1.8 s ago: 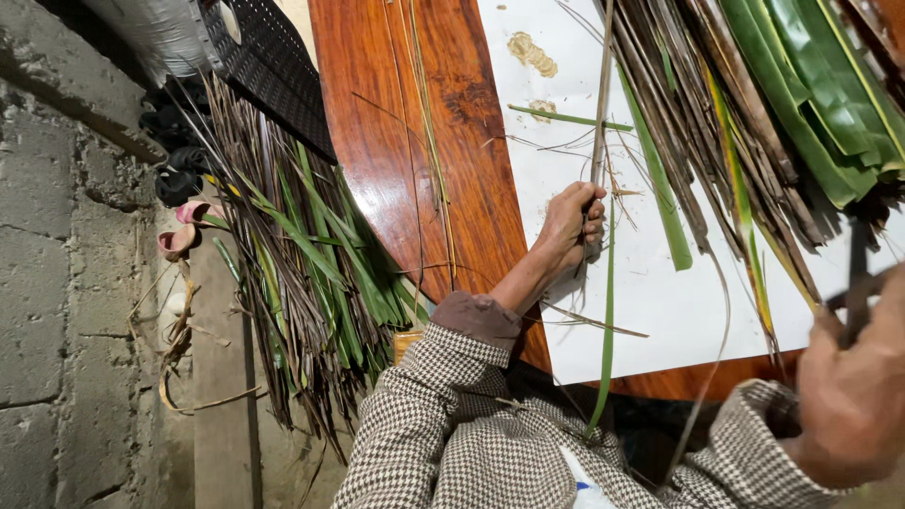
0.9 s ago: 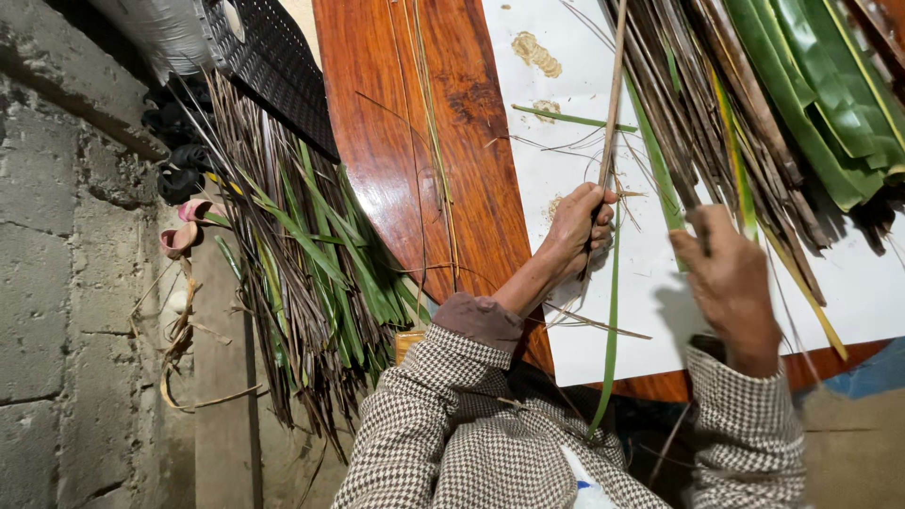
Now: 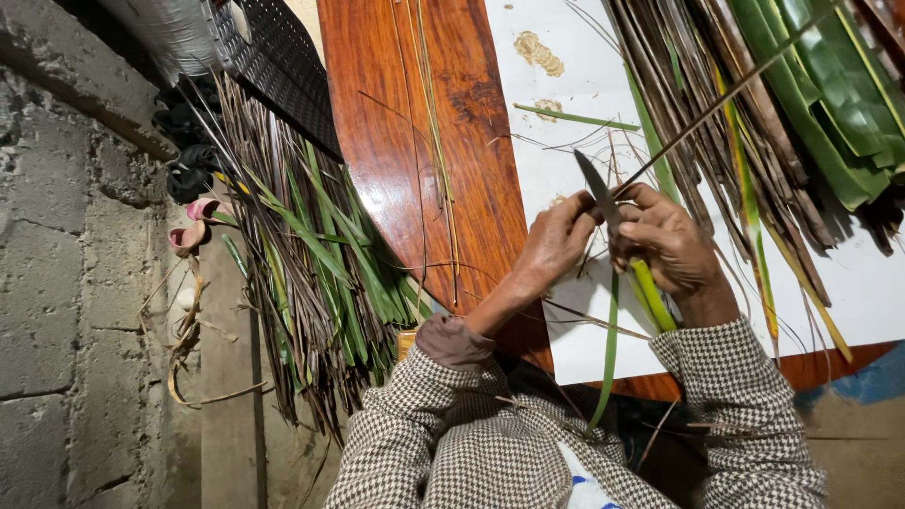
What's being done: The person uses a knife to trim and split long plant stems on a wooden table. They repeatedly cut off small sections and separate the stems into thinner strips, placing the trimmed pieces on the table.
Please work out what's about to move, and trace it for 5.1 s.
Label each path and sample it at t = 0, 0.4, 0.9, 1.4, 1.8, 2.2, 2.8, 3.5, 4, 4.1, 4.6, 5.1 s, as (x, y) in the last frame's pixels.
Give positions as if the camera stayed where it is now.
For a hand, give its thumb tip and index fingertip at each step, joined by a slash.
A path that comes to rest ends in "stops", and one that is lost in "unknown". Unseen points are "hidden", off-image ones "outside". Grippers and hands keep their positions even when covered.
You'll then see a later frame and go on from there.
knife with yellow-green handle: (621, 238) (603, 237) (596, 235) (593, 237) (593, 247) (596, 248) (601, 241) (644, 211) (603, 242) (593, 251) (608, 250) (613, 239)
long dried brown palm leaf stem: (700, 120) (660, 119) (678, 148) (685, 145) (654, 120) (669, 134) (671, 137) (663, 153) (644, 131) (641, 131) (637, 140) (647, 141)
left hand: (596, 217)/(603, 217) (580, 200)/(580, 216) (569, 193)/(562, 193) (581, 190)/(583, 188) (577, 197)/(570, 201) (581, 207)/(567, 214) (583, 208)/(584, 212) (566, 236)/(566, 247) (568, 219)/(569, 228) (569, 219)/(569, 220) (573, 236)/(572, 248) (572, 227)/(574, 235)
right hand: (621, 229)/(611, 194) (600, 220)/(595, 186) (593, 216)/(586, 182) (590, 218)/(583, 182) (590, 228)/(576, 187) (592, 232)/(583, 200) (595, 225)/(589, 197) (640, 187)/(637, 172) (595, 220)/(592, 194) (587, 231)/(581, 204) (602, 230)/(595, 209) (607, 219)/(600, 190)

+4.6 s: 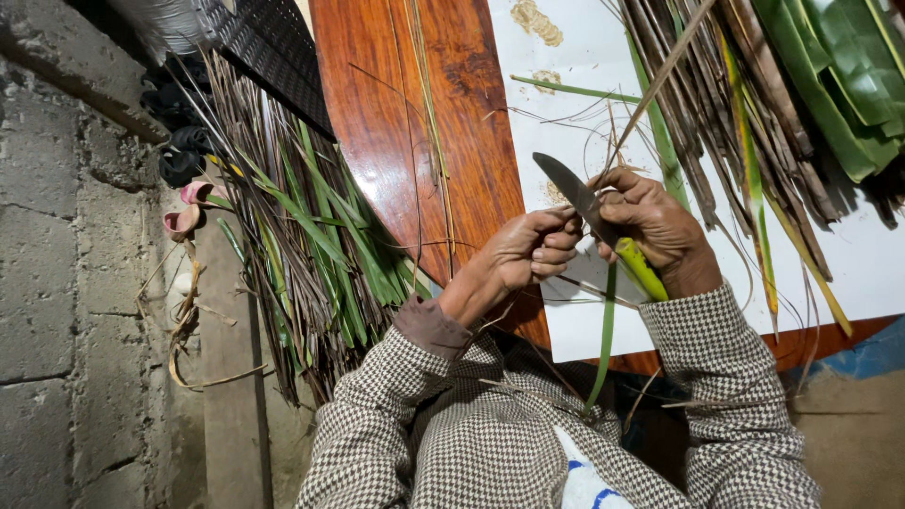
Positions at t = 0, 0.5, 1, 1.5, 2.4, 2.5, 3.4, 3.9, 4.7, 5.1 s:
knife with yellow-green handle: (608, 228) (613, 217) (597, 229) (610, 223) (605, 221) (613, 217) (637, 194) (676, 190) (606, 226) (603, 227)
long dried brown palm leaf stem: (639, 113) (650, 115) (667, 122) (662, 129) (659, 113) (660, 113) (677, 129) (681, 139) (682, 136) (677, 133)
left hand: (572, 214)/(571, 226) (571, 205)/(574, 214) (571, 210)/(564, 207) (565, 207)/(563, 219) (579, 197)/(579, 201) (575, 201)/(574, 207) (543, 225)/(543, 229) (530, 236)/(531, 245) (568, 207)/(563, 206) (565, 207)/(562, 207)
right hand: (601, 208)/(595, 186) (607, 197)/(601, 166) (589, 211)/(585, 179) (601, 197)/(597, 173) (597, 198)/(596, 178) (601, 196)/(599, 179) (632, 175)/(629, 160) (676, 154)/(671, 143) (596, 204)/(588, 182) (595, 206)/(586, 184)

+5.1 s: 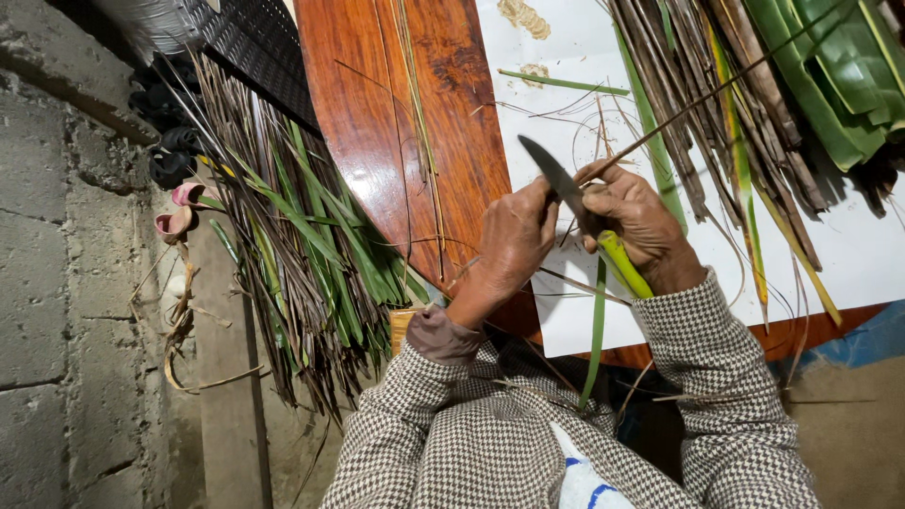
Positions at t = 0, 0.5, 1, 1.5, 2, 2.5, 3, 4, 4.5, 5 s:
knife with yellow-green handle: (593, 221) (594, 219) (607, 210) (641, 189) (602, 205) (601, 202) (593, 210) (630, 189) (683, 163) (580, 228)
long dried brown palm leaf stem: (665, 124) (666, 116) (658, 113) (650, 137) (629, 150) (623, 148) (617, 160) (608, 151) (613, 162) (576, 177)
left hand: (555, 201)/(552, 201) (572, 196)/(578, 192) (557, 207)/(558, 206) (530, 225)/(531, 230) (512, 219)/(514, 196) (555, 187)/(550, 192) (549, 190)/(549, 198) (525, 203)/(522, 216) (509, 216)/(514, 224) (541, 202)/(538, 204)
right hand: (584, 200)/(575, 178) (586, 196)/(581, 184) (598, 183)/(595, 175) (635, 164)/(637, 155) (596, 183)/(600, 166) (591, 178)/(590, 162) (592, 191)/(593, 173) (629, 164)/(628, 140) (686, 142)/(689, 123) (572, 209)/(560, 179)

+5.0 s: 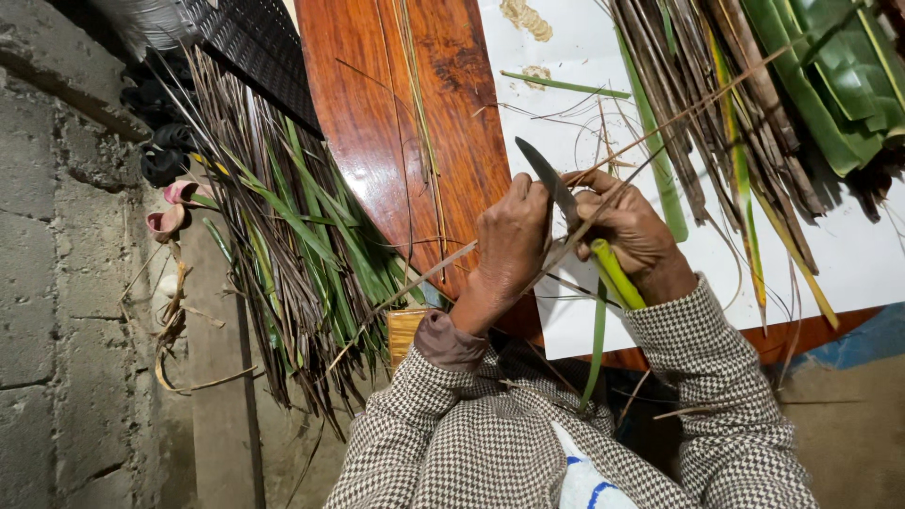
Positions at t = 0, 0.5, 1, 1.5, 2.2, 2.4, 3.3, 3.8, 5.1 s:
knife with yellow-green handle: (584, 229) (606, 213) (631, 190) (592, 218) (638, 191) (628, 206) (644, 206) (635, 215) (599, 214)
long dried brown palm leaf stem: (580, 178) (584, 182) (591, 175) (586, 186) (589, 168) (569, 156) (564, 161) (567, 168) (570, 194)
left hand: (544, 203)/(541, 205) (557, 208)/(551, 209) (542, 214)/(539, 216) (559, 211)/(552, 217) (535, 209)/(531, 212) (524, 195)/(521, 196) (534, 189)/(528, 194) (540, 194)/(536, 197) (546, 214)/(542, 216)
right hand: (575, 211)/(564, 180) (599, 187)/(592, 173) (624, 169)/(624, 163) (584, 199)/(580, 184) (635, 172)/(640, 149) (626, 191)/(624, 171) (642, 198)/(636, 182) (625, 205)/(624, 189) (591, 191)/(583, 167)

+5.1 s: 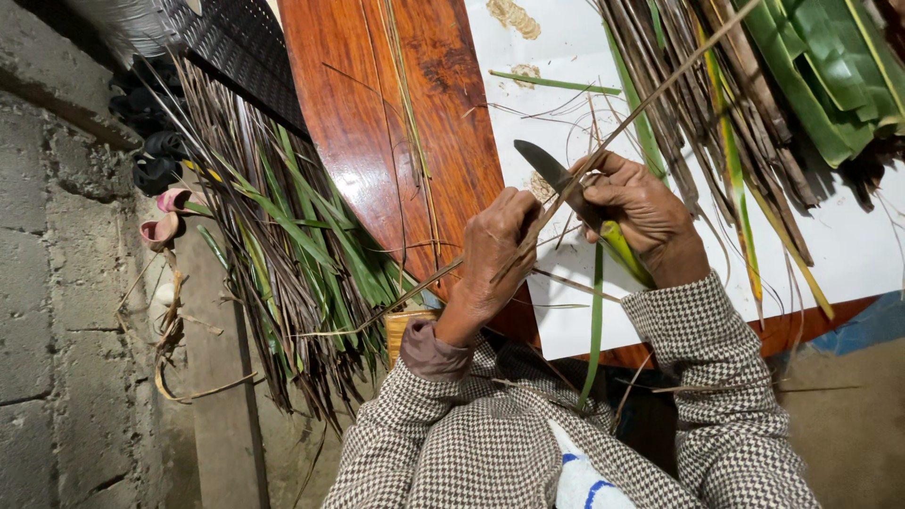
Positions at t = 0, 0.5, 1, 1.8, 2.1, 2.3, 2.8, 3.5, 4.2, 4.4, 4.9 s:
knife with yellow-green handle: (593, 215) (630, 191) (657, 175) (606, 204) (634, 183) (616, 206) (607, 208) (649, 185) (594, 199) (598, 198) (586, 208)
long dried brown palm leaf stem: (563, 195) (560, 197) (539, 196) (539, 210) (531, 219) (530, 214) (534, 222) (509, 237) (547, 187) (558, 184) (556, 193)
left hand: (539, 217)/(535, 219) (517, 239)/(514, 241) (457, 252)/(457, 258) (499, 240)/(497, 252) (487, 248)/(485, 261) (489, 240)/(489, 254) (500, 251)/(498, 256) (462, 275)/(460, 274) (518, 206)/(529, 196) (556, 194)/(555, 189) (558, 194)/(557, 192)
right hand: (584, 192)/(575, 168) (621, 163)/(617, 144) (652, 145)/(652, 131) (598, 181)/(595, 163) (625, 169)/(623, 144) (607, 181)/(597, 159) (595, 191)/(589, 174) (635, 162)/(637, 146) (588, 183)/(595, 165) (593, 182)/(596, 161) (578, 191)/(581, 171)

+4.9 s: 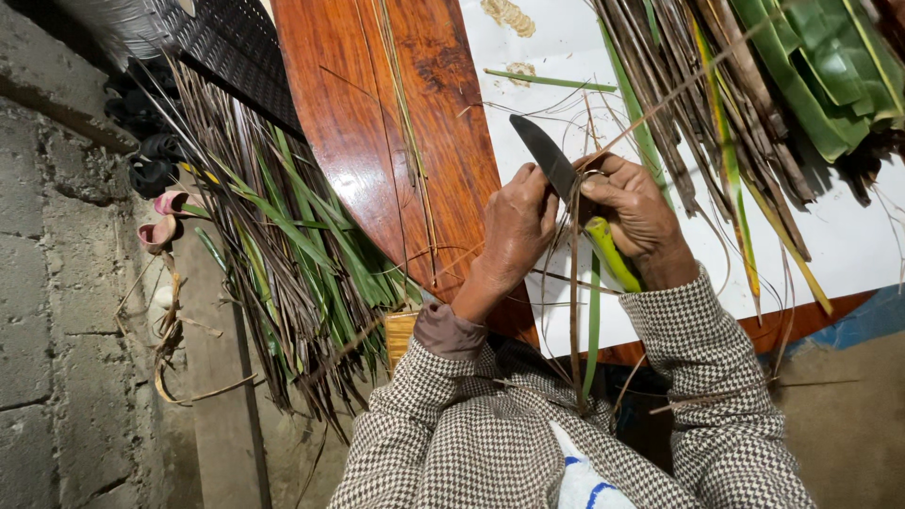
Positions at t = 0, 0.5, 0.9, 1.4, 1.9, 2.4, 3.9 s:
knife with yellow-green handle: (581, 205) (611, 194) (657, 172) (676, 155) (564, 230) (603, 201) (631, 178)
long dried brown palm leaf stem: (552, 191) (531, 217) (495, 242) (488, 231) (491, 238) (500, 240) (457, 244)
left hand: (554, 191)/(552, 189) (547, 210)/(550, 211) (516, 240)/(515, 237) (491, 231)/(485, 237) (530, 210)/(527, 217) (535, 211)/(532, 221) (460, 249)/(458, 259)
right hand: (573, 188)/(576, 168) (602, 169)/(597, 164) (655, 144)/(655, 136) (681, 131)/(671, 121) (557, 211)/(545, 192) (592, 184)/(588, 171) (628, 156)/(622, 137)

